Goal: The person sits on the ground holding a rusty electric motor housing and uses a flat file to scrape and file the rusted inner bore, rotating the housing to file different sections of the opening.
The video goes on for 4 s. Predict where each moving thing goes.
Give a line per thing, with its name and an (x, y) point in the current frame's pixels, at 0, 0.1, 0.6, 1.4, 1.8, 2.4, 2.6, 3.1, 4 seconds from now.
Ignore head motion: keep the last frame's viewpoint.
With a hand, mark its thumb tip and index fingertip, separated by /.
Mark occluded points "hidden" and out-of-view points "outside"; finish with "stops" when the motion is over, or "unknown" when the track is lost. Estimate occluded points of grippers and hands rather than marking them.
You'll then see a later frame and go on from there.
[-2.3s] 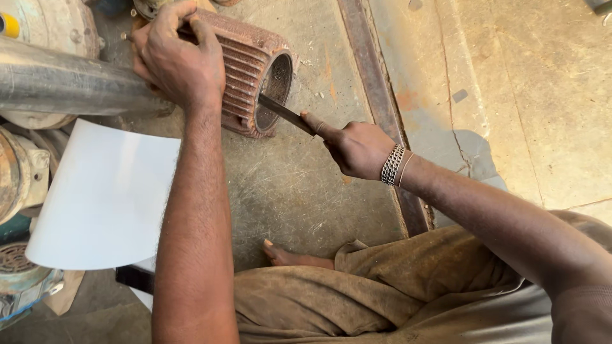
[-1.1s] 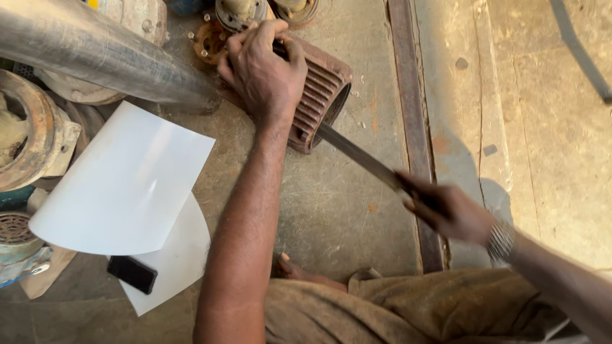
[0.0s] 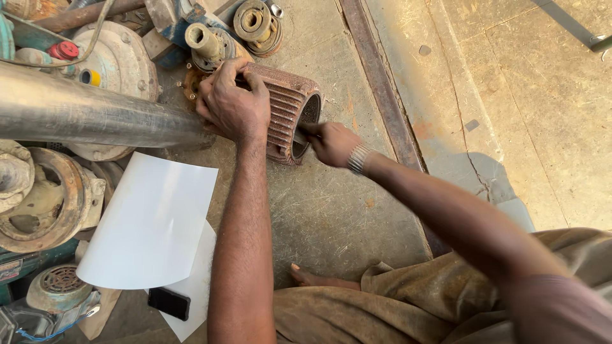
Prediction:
long flat metal file: (299, 137) (301, 138) (315, 148) (319, 146) (295, 141) (293, 138) (338, 156) (344, 161) (298, 141)
right hand: (323, 143)/(311, 130) (322, 145)/(311, 131) (353, 168)/(335, 147) (369, 165)/(344, 145) (318, 150)/(293, 128) (320, 148)/(299, 130) (390, 178)/(360, 155) (407, 189)/(373, 163) (327, 152)/(310, 129)

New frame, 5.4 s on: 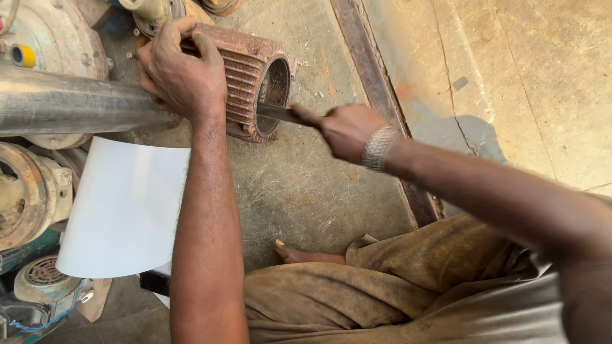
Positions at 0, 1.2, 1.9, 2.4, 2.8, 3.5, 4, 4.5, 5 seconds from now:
rusty finned motor housing: (235, 82) (236, 81) (235, 81) (233, 82) (227, 85) (220, 87) (222, 86) (225, 84) (236, 86)
long flat metal file: (275, 113) (280, 120) (301, 116) (288, 125) (313, 140) (247, 112) (253, 111) (262, 110) (292, 119)
left hand: (197, 37)/(196, 26) (202, 34)/(201, 27) (201, 38)/(199, 28) (196, 37)/(194, 26) (193, 43)/(192, 33) (181, 46)/(183, 34) (186, 43)/(185, 32) (193, 40)/(174, 26) (177, 32)/(172, 60)
right hand: (331, 128)/(301, 109) (320, 141)/(297, 115) (342, 133)/(323, 117) (327, 139)/(308, 116) (351, 168)/(327, 140) (281, 132)/(265, 118) (280, 127)/(268, 112) (278, 132)/(261, 109) (328, 140)/(305, 107)

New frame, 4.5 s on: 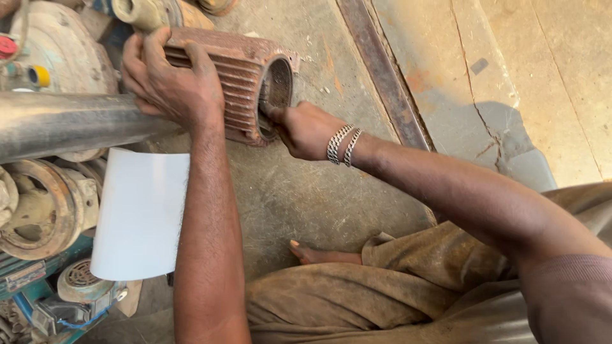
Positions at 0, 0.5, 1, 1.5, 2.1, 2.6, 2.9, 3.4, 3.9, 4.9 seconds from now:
rusty finned motor housing: (228, 85) (241, 85) (302, 96) outside (303, 15) (290, 82) (278, 74) (266, 53) (276, 70) (278, 73)
long flat metal file: (267, 110) (298, 116) hidden hidden hidden (349, 118) (345, 104) (325, 88) (327, 79) (332, 83)
left hand: (191, 44)/(171, 31) (176, 36)/(176, 64) (233, 76)/(248, 101) outside (216, 16)/(238, 31) (221, 131)/(246, 124) (213, 124)/(241, 109) (224, 29)/(203, 16) (249, 18)/(204, 23) (255, 13)/(203, 10)
right hand: (284, 131)/(266, 109) (337, 136)/(311, 103) (357, 143)/(381, 113) outside (345, 95)/(358, 51) (349, 146)/(340, 116) (342, 127)/(335, 99) (355, 108)/(331, 79) (392, 85)/(358, 73) (394, 95)/(359, 82)

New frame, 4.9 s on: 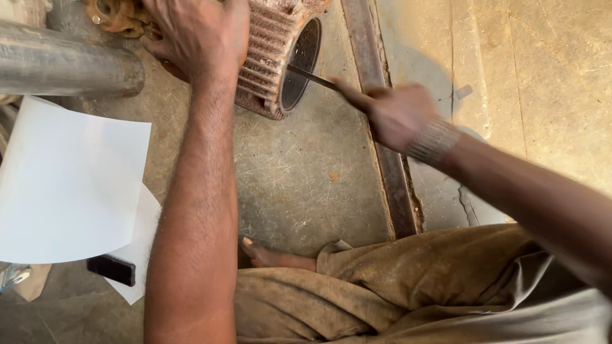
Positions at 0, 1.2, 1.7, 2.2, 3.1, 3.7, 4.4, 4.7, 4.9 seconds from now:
rusty finned motor housing: (256, 54) hidden hidden hidden (261, 45) (261, 41) (252, 37) stops
long flat metal file: (313, 77) (364, 85) (366, 83) (338, 82) (336, 91) (373, 101) (373, 83) (359, 89) (361, 91)
right hand: (373, 104)/(340, 84) (422, 114)/(390, 92) (429, 115)/(390, 88) (398, 122)/(371, 86) (397, 126)/(368, 95) (453, 149)/(430, 120) (455, 133)/(454, 110) (436, 126)/(429, 103) (435, 127)/(427, 102)

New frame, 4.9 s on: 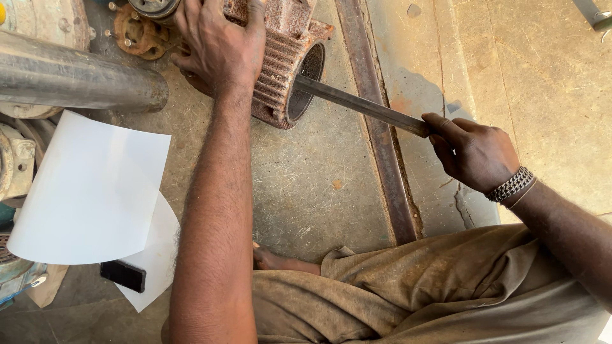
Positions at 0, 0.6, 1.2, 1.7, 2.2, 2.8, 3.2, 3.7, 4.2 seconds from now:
rusty finned motor housing: (266, 60) (272, 62) (273, 64) (274, 66) (274, 65) (278, 69) (274, 63) (270, 62) (268, 57)
long flat metal file: (363, 107) (367, 107) (309, 89) (309, 88) (315, 92) (362, 113) (317, 92) (310, 89) (363, 103)
left hand: (257, 1)/outside (267, 2)/outside (266, 4)/outside (266, 2)/outside (269, 4)/outside (273, 9)/outside outside outside outside
right hand: (433, 139)/(425, 117) (436, 149)/(420, 116) (348, 104)/(322, 86) (339, 104)/(314, 86) (367, 122)/(338, 99) (418, 146)/(391, 124) (340, 111)/(338, 97) (317, 97)/(301, 80) (456, 152)/(430, 125)

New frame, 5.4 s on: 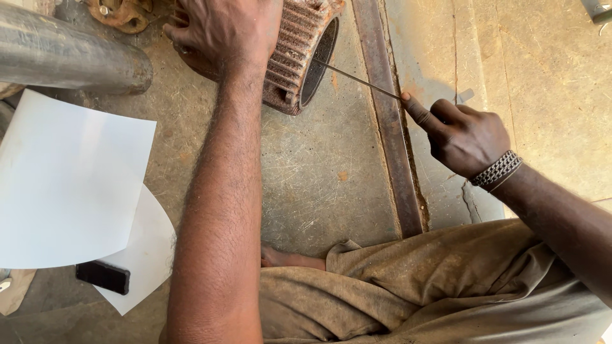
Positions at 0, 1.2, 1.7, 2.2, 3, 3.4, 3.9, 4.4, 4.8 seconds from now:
rusty finned motor housing: (274, 46) (270, 36) (264, 34) (269, 35) stops
long flat metal file: (359, 80) (305, 65) (299, 65) (307, 70) (344, 83) (364, 97) (353, 89) (357, 82) (348, 86)
right hand: (435, 122)/(406, 95) (300, 74)/(308, 70) (331, 82)/(320, 85) (332, 82)/(310, 69) (383, 123)/(365, 94) (437, 130)/(398, 109) (418, 141)/(396, 105) (435, 137)/(409, 105) (406, 134)/(382, 108)

